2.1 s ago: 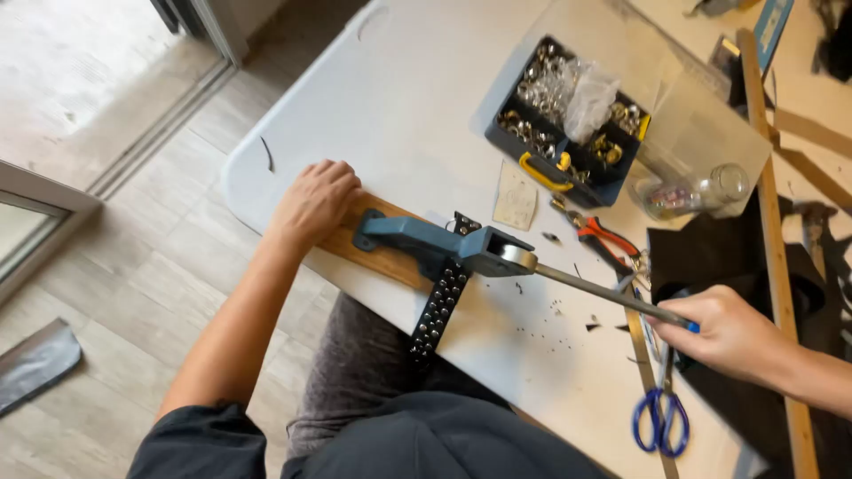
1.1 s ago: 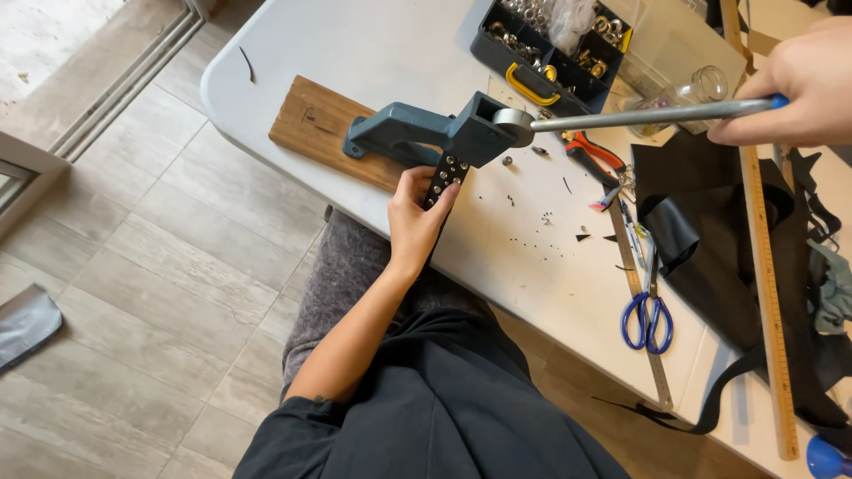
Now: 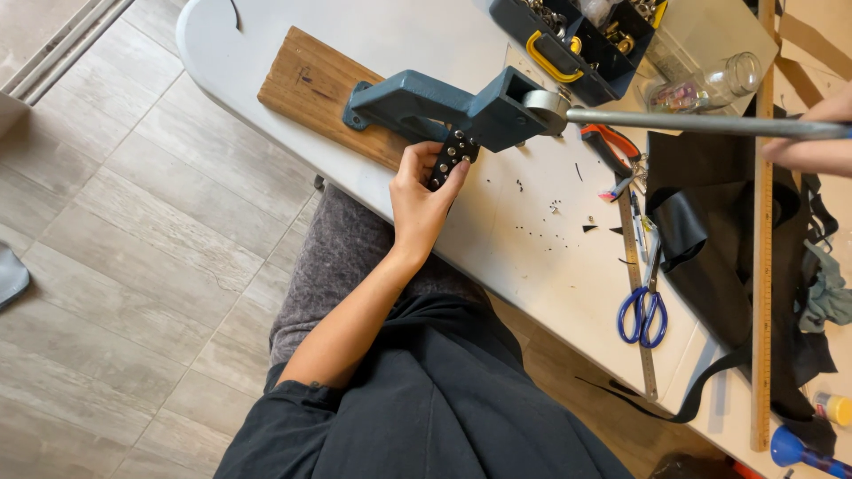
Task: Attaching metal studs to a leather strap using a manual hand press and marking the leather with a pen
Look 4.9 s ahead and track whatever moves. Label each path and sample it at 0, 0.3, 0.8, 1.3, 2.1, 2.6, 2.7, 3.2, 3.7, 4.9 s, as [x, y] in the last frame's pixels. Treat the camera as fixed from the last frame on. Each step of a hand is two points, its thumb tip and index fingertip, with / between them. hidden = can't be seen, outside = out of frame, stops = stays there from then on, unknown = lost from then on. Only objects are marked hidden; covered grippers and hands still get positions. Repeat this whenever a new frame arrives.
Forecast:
black studded leather strap: [450, 160] [453, 163] [447, 180] [447, 180] [458, 182] [464, 181] [464, 182] [460, 183] [451, 185] [460, 185]
blue lever hand press on wooden base: [461, 110] [465, 114] [464, 127] [451, 134] [456, 115] [455, 116] [453, 118] [452, 121] [446, 133] [446, 125]
left hand: [465, 163]/[445, 152] [466, 168]/[446, 153] [355, 47]/[336, 51] [333, 37]/[314, 52] [458, 173]/[456, 155] [460, 176]/[458, 157] [459, 177]/[458, 158] [467, 182]/[455, 157] [341, 58]/[322, 60] [468, 184]/[459, 157]
right hand: [768, 161]/[770, 149] [741, 177]/[761, 197] [722, 203]/[746, 224] [665, 217]/[652, 211] [746, 138]/[800, 154] [760, 148]/[787, 161] [758, 151]/[779, 162] [726, 181]/[741, 184] [683, 217]/[672, 220] [751, 157]/[785, 167]

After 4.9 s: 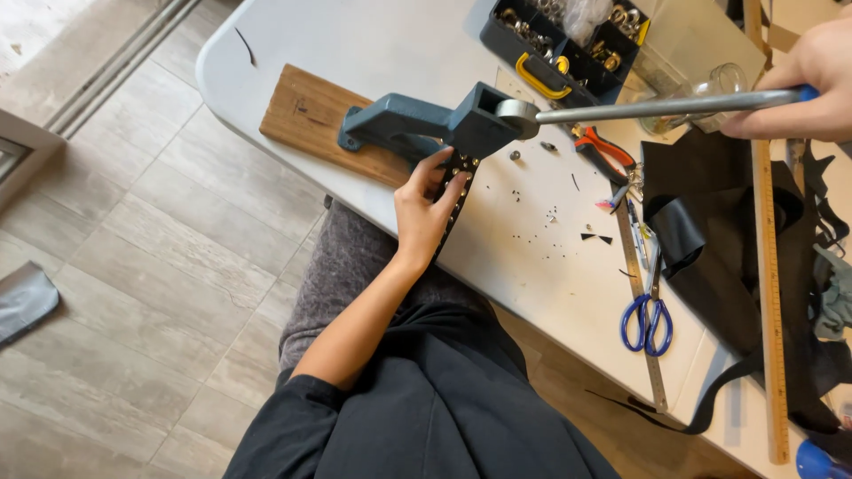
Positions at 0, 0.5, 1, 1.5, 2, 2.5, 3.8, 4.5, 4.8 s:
black studded leather strap: [457, 180] [459, 180] [449, 188] [449, 188] [451, 178] [445, 177] [436, 192] [439, 188] [441, 185]
blue lever hand press on wooden base: [442, 125] [450, 127] [441, 128] [442, 136] [437, 125] [446, 130] [436, 146] [433, 137] [440, 136]
left hand: [463, 176]/[453, 151] [461, 172]/[454, 152] [324, 60]/[318, 12] [319, 60]/[318, 17] [460, 183]/[445, 179] [453, 183]/[440, 178] [312, 65]/[306, 80] [441, 187]/[432, 174] [446, 181]/[438, 170]
right hand: [723, 137]/[757, 146] [722, 162]/[743, 175] [700, 180]/[725, 196] [651, 204]/[642, 211] [698, 148]/[735, 156] [726, 141]/[796, 146] [643, 220]/[637, 222] [694, 158]/[740, 170] [717, 155]/[771, 165]

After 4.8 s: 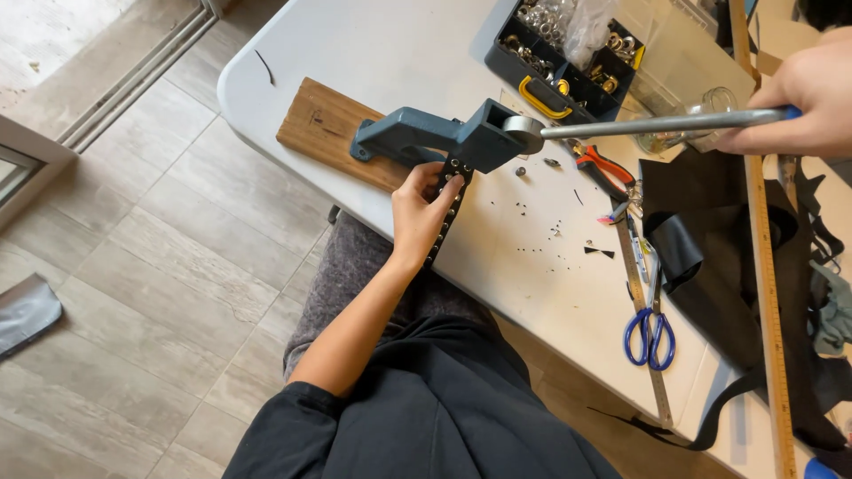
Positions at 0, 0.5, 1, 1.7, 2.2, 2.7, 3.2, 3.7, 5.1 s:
black studded leather strap: [453, 184] [453, 186] [447, 193] [447, 193] [451, 193] [459, 193] [450, 209] [450, 209] [460, 196]
blue lever hand press on wooden base: [451, 137] [455, 140] [454, 143] [438, 153] [442, 143] [449, 143] [449, 149] [447, 164] [445, 147]
left hand: [458, 179]/[449, 169] [456, 174]/[448, 168] [363, 87]/[337, 65] [335, 94]/[331, 84] [446, 191]/[445, 174] [455, 192]/[453, 176] [366, 136]/[353, 149] [332, 75]/[334, 78] [454, 189]/[452, 177]
right hand: [716, 151]/[768, 161] [717, 178]/[732, 190] [698, 186]/[727, 202] [641, 223]/[624, 230] [692, 171]/[761, 189] [722, 166]/[745, 171] [693, 201]/[699, 207] [651, 248]/[649, 244] [706, 181]/[724, 189]

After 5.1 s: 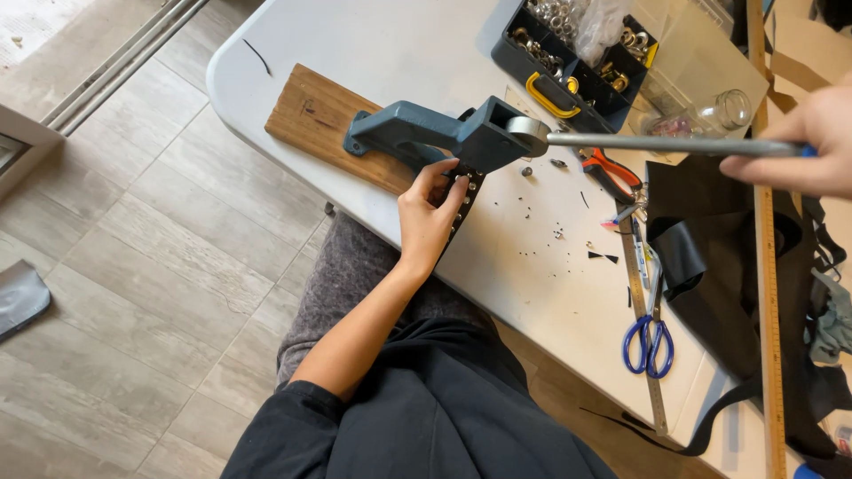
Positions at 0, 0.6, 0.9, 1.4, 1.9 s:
black studded leather strap: [467, 186] [455, 199] [455, 199] [442, 205] [466, 217]
blue lever hand press on wooden base: [453, 134] [447, 146] [446, 162] [444, 136] [446, 142]
left hand: [462, 180]/[460, 167] [346, 76]/[347, 39] [346, 76]/[335, 24] [451, 191]/[422, 176] [478, 224]/[427, 208]
right hand: [725, 177]/[742, 186] [706, 219]/[704, 231] [654, 249]/[641, 252] [663, 210]/[664, 214] [717, 174]/[775, 187]

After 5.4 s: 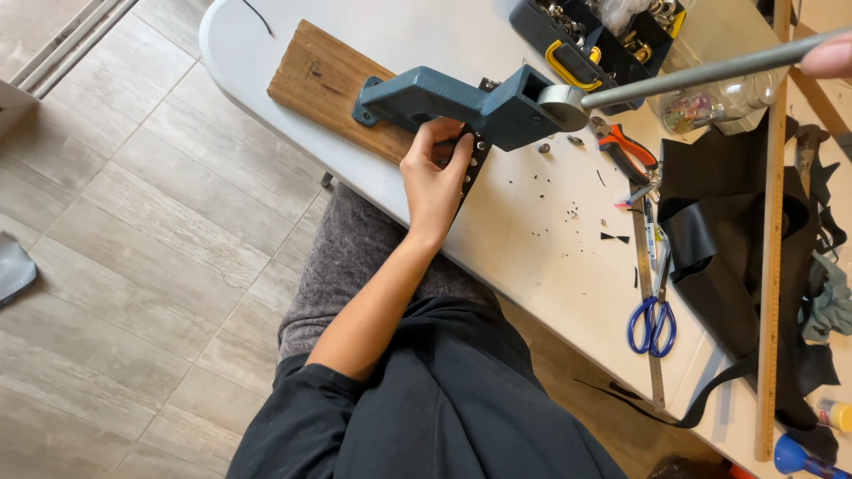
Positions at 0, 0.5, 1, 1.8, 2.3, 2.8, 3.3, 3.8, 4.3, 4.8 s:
black studded leather strap: [473, 160] [473, 152] [472, 149] [458, 161] [458, 161] [452, 171] [462, 163] [462, 161] [456, 171] [456, 171]
blue lever hand press on wooden base: hidden hidden [478, 104] [465, 125] [456, 123] [454, 110] [462, 114] [465, 119] [466, 124] [464, 137]
left hand: [474, 137]/[465, 123] [479, 128]/[469, 121] [470, 129]/[467, 122] [348, 22]/outside [342, 17]/outside [455, 169]/[447, 154] [465, 156]/[458, 141] [463, 159]/[456, 142] [373, 78]/[355, 79] [349, 39]/outside

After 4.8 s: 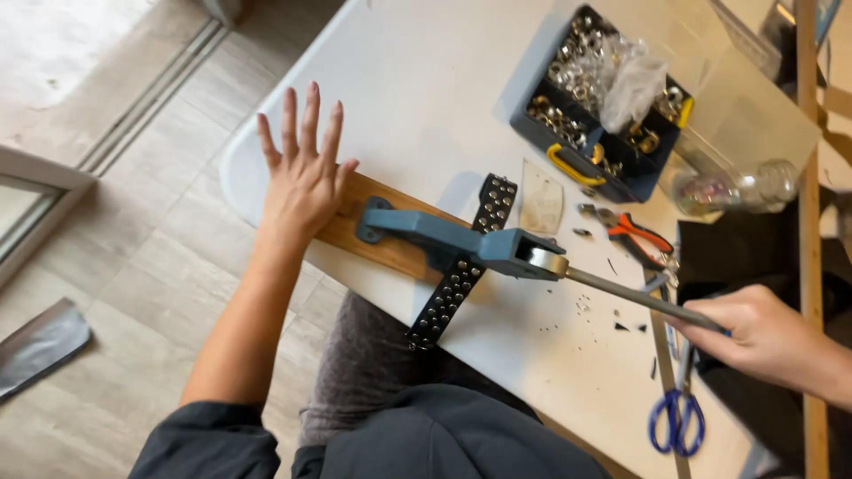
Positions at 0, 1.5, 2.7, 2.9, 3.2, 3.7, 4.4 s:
black studded leather strap: [463, 269] [473, 280] [462, 293] stops
blue lever hand press on wooden base: [469, 245] [462, 227] [452, 251] [452, 238] [451, 240] [459, 229] [463, 232]
left hand: [359, 163]/[340, 109] [470, 292]/[467, 266] [342, 170]/[326, 117] [377, 243]/[354, 222] [461, 300]/[452, 283] [465, 296]/[458, 268] [464, 299]/[462, 272]
right hand: [681, 337]/[667, 333] [734, 314]/[777, 328] [664, 336]/[630, 314] [663, 330]/[643, 331] [713, 317]/[790, 331] [763, 295]/[778, 285] [732, 334]/[782, 362]

